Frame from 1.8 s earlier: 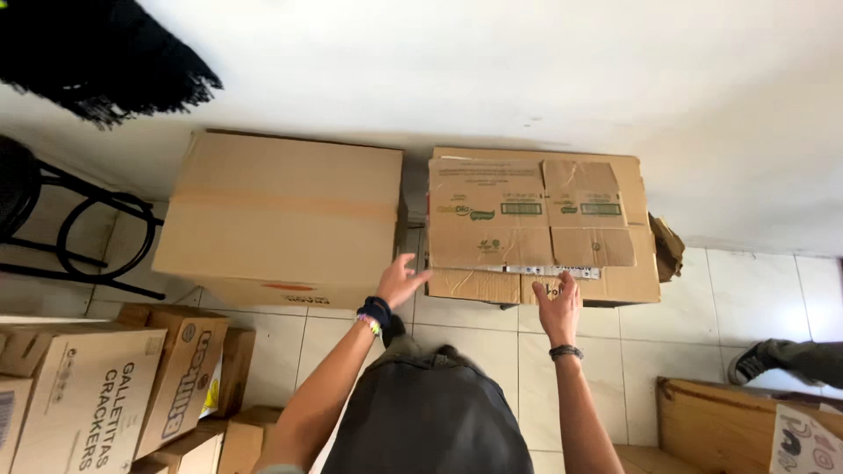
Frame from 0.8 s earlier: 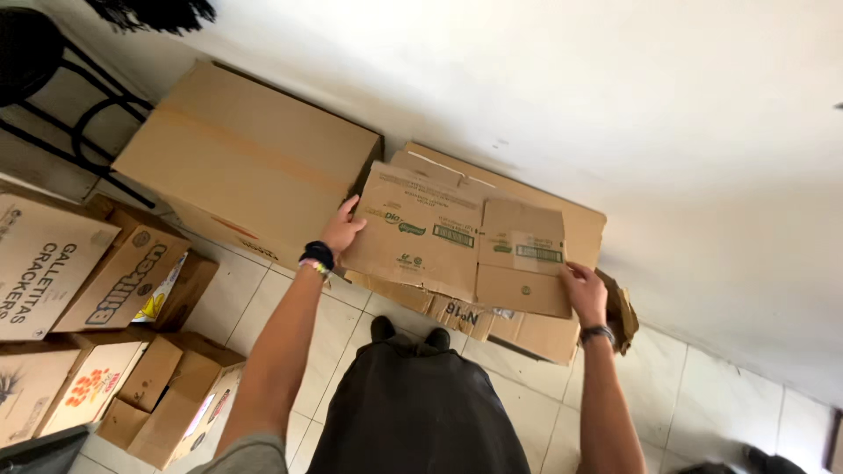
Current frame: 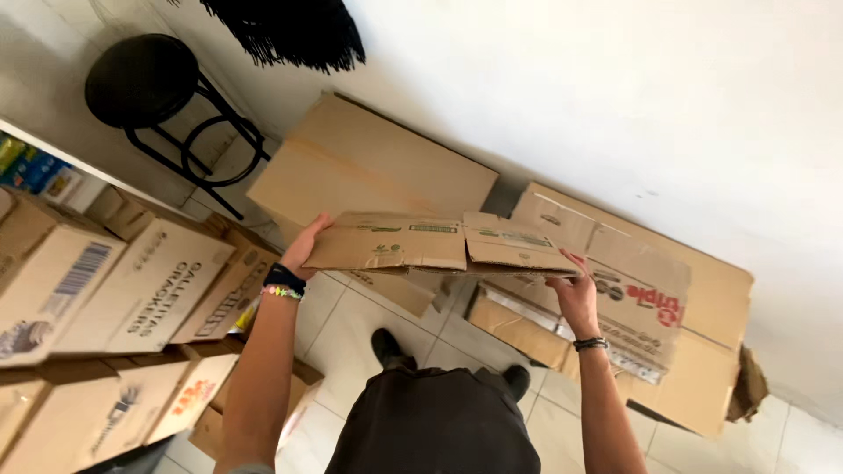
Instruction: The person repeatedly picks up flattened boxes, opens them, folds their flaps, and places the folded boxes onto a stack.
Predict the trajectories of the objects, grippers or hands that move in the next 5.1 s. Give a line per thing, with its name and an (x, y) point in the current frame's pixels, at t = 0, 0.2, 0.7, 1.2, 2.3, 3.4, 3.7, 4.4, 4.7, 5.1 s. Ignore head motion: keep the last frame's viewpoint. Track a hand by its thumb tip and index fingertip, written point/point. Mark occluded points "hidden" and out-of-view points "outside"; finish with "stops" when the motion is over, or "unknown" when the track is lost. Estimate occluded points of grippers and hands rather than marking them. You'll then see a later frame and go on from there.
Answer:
brown cardboard box with green print: (445, 245) (424, 231) (416, 205) (416, 157) (382, 142) (384, 143) (393, 150) (380, 132) (379, 140) (385, 150)
left hand: (329, 209)/(335, 217) (322, 194)/(326, 209) (333, 181)/(336, 189) (362, 167)/(341, 143) (331, 132)/(331, 116) (394, 169)/(376, 133) (412, 149)/(394, 124) (407, 121)/(388, 123) (370, 130)/(371, 105) (376, 180)/(352, 165)
right hand: (543, 277)/(560, 248) (528, 258)/(551, 239) (502, 228)/(507, 222) (443, 214)/(469, 175) (384, 175)/(405, 136) (438, 132)/(459, 116) (452, 122)/(464, 144) (371, 175)/(395, 156) (419, 183)/(452, 149) (410, 172)/(436, 195)

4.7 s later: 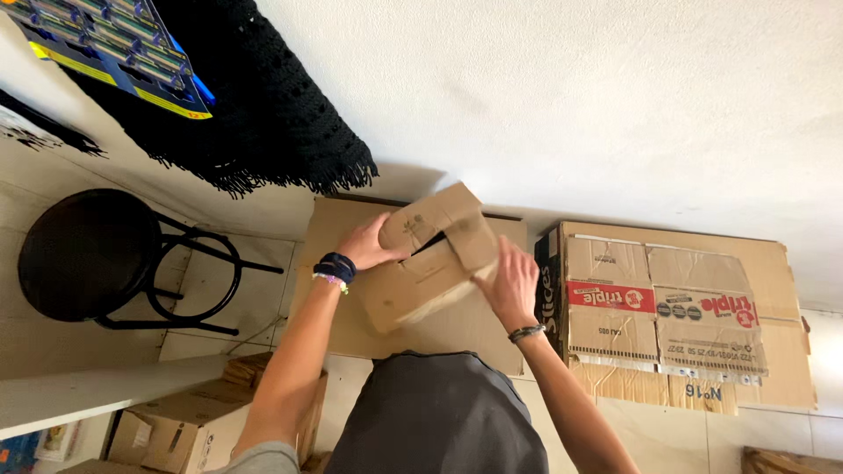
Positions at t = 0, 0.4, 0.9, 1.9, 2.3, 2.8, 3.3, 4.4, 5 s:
brown cardboard box with green print: (427, 259) (436, 268) (453, 307) (465, 307) (453, 304) (448, 301) (448, 284) (451, 311) (457, 318)
left hand: (414, 252)/(389, 214) (439, 303)/(391, 282) (464, 303)/(464, 288) (519, 272)/(506, 268) (496, 326)/(514, 277) (394, 230)/(383, 238) (373, 256)/(379, 254) (410, 291)/(386, 270) (440, 298)/(400, 266)
right hand: (472, 279)/(498, 238) (468, 280)/(487, 282) (458, 286)/(486, 255) (517, 325)/(529, 291) (522, 317)/(540, 306) (539, 286)/(513, 298) (556, 295)/(535, 280) (462, 314)/(485, 313) (442, 281)/(458, 282)

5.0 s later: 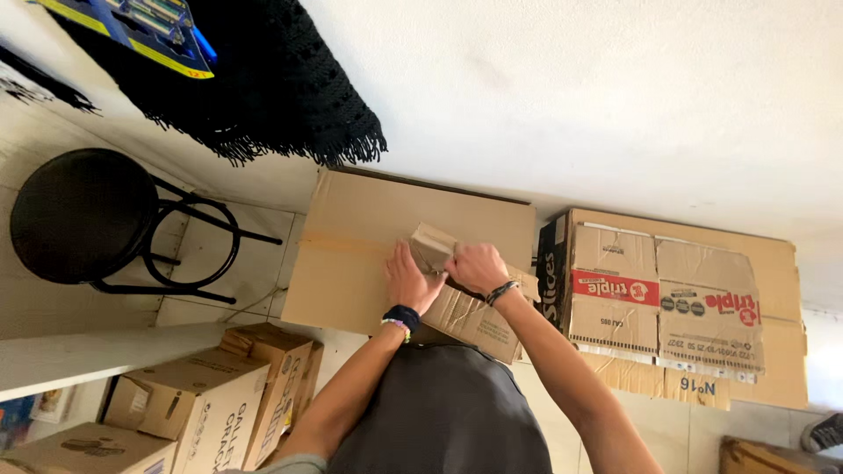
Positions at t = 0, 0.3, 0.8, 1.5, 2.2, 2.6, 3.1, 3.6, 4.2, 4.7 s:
brown cardboard box with green print: (461, 296) (461, 294) (471, 293) (469, 287) (465, 269) (454, 285) (460, 284) (456, 278) (456, 270) (473, 243)
left hand: (445, 275)/(405, 241) (453, 263)/(413, 232) (415, 248)/(403, 234) (449, 268)/(444, 228) (437, 290)/(422, 297) (451, 262)/(436, 238) (465, 230)/(450, 217) (472, 218)/(452, 226) (439, 232)/(433, 208) (413, 239)/(403, 243)
right hand: (448, 259)/(464, 261) (457, 243)/(464, 248) (455, 262)/(444, 242) (461, 344)/(476, 279) (453, 227)/(505, 208) (456, 237)/(483, 216) (469, 231)/(483, 213) (452, 263)/(466, 231) (467, 324)/(476, 269) (512, 273)/(533, 269)

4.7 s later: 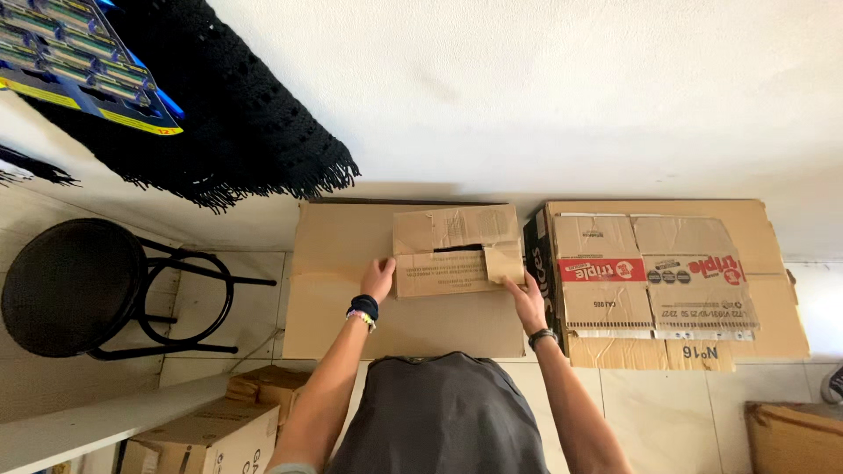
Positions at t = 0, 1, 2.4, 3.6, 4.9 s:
brown cardboard box with green print: (457, 250) (406, 275) outside outside outside
left hand: (399, 256)/(391, 261) (355, 320)/(345, 311) outside outside outside
right hand: (499, 272)/(519, 265) (457, 270)/(463, 250) outside outside (376, 462)/(380, 407)

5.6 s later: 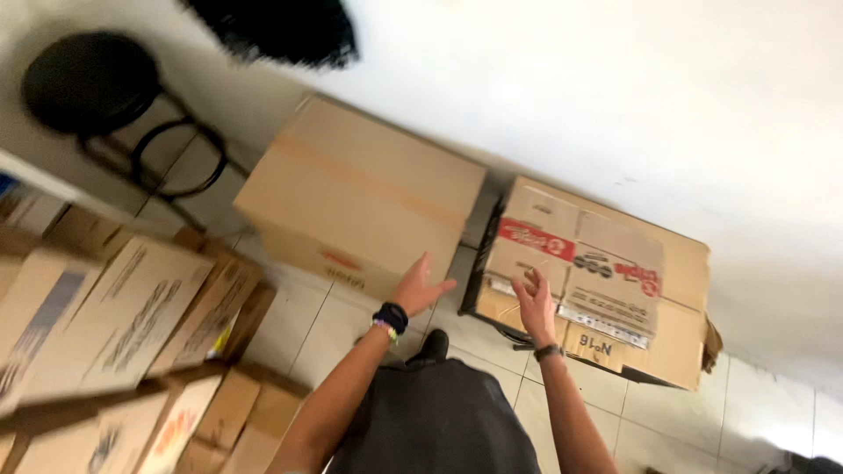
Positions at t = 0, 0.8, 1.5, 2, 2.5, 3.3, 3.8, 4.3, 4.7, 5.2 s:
cardboard box with red 'triple' label: (577, 259) (586, 260) (587, 275) (525, 266) (422, 243) (424, 183) (380, 174) (360, 178) (361, 172) (363, 163)
left hand: (458, 278)/(429, 255) (523, 260)/(493, 237) (505, 250)/(495, 229) (426, 250)/(421, 241) (322, 230)/(331, 215) (397, 159)/(371, 142) (308, 183)/(315, 168) (304, 170)/(300, 157) (292, 172)/(297, 167) (299, 156)/(302, 156)
right hand: (512, 278)/(535, 270) (630, 311)/(655, 322) (675, 295)/(666, 288) (635, 261)/(618, 253) (532, 238)/(517, 231) (446, 210)/(480, 201) (454, 168)/(454, 164) (444, 197)/(438, 180) (367, 213)/(371, 183) (379, 213)/(377, 173)

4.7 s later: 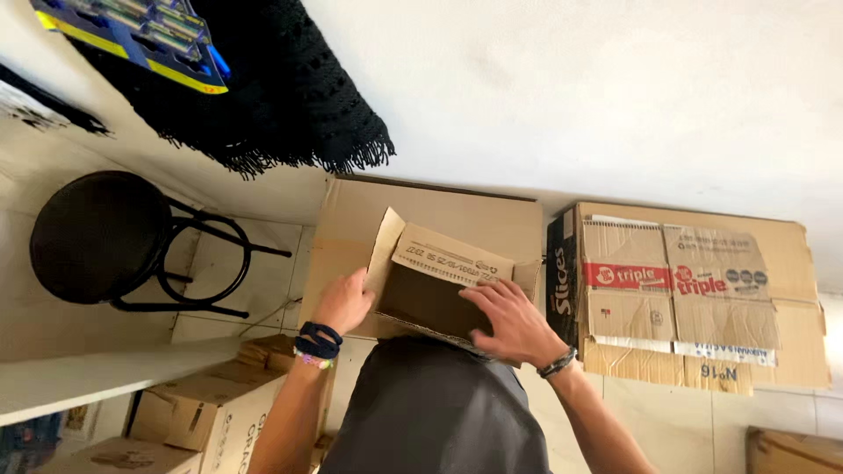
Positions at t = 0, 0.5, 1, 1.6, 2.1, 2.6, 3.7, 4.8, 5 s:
left hand: (366, 293)/(365, 280) (379, 287)/(374, 275) (458, 302)/(433, 273) (473, 282)/(476, 247) (468, 244)/(468, 230) (468, 255)/(468, 238) (474, 296)/(466, 295) (500, 283)/(497, 261) (492, 253)/(485, 256)
right hand: (473, 334)/(462, 294) (477, 320)/(460, 275) (504, 249)/(540, 218) (527, 277)/(534, 248) (504, 279)/(512, 249) (459, 333)/(469, 280) (471, 276)/(477, 232) (508, 272)/(510, 255) (494, 302)/(496, 264)

